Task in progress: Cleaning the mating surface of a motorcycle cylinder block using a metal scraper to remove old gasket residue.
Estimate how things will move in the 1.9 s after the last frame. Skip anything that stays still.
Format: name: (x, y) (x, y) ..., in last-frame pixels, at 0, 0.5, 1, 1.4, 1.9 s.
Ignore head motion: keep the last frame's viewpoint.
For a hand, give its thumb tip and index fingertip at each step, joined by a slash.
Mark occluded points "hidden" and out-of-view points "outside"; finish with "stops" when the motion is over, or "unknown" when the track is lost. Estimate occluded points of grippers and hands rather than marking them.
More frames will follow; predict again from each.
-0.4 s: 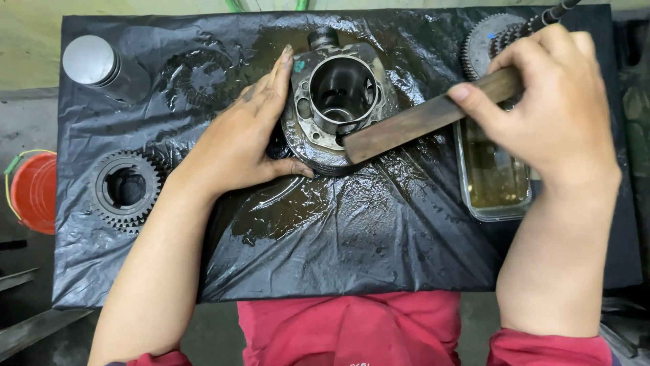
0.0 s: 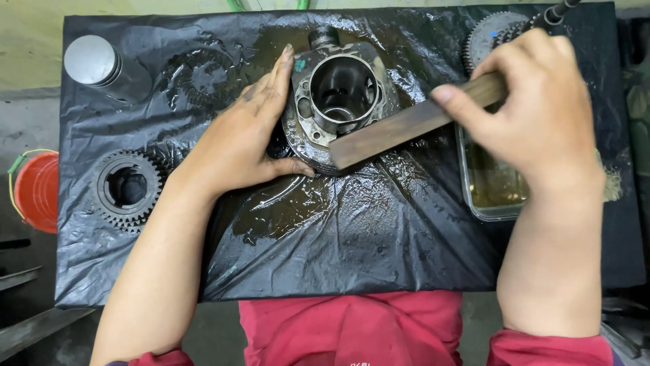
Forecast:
flat metal scraper: (420, 120) (420, 123) (411, 125) (405, 130) (393, 145)
right hand: (440, 96)/(485, 87) (440, 105)/(485, 96) (429, 100)/(472, 87) (423, 110)/(473, 100) (416, 139)/(464, 141)

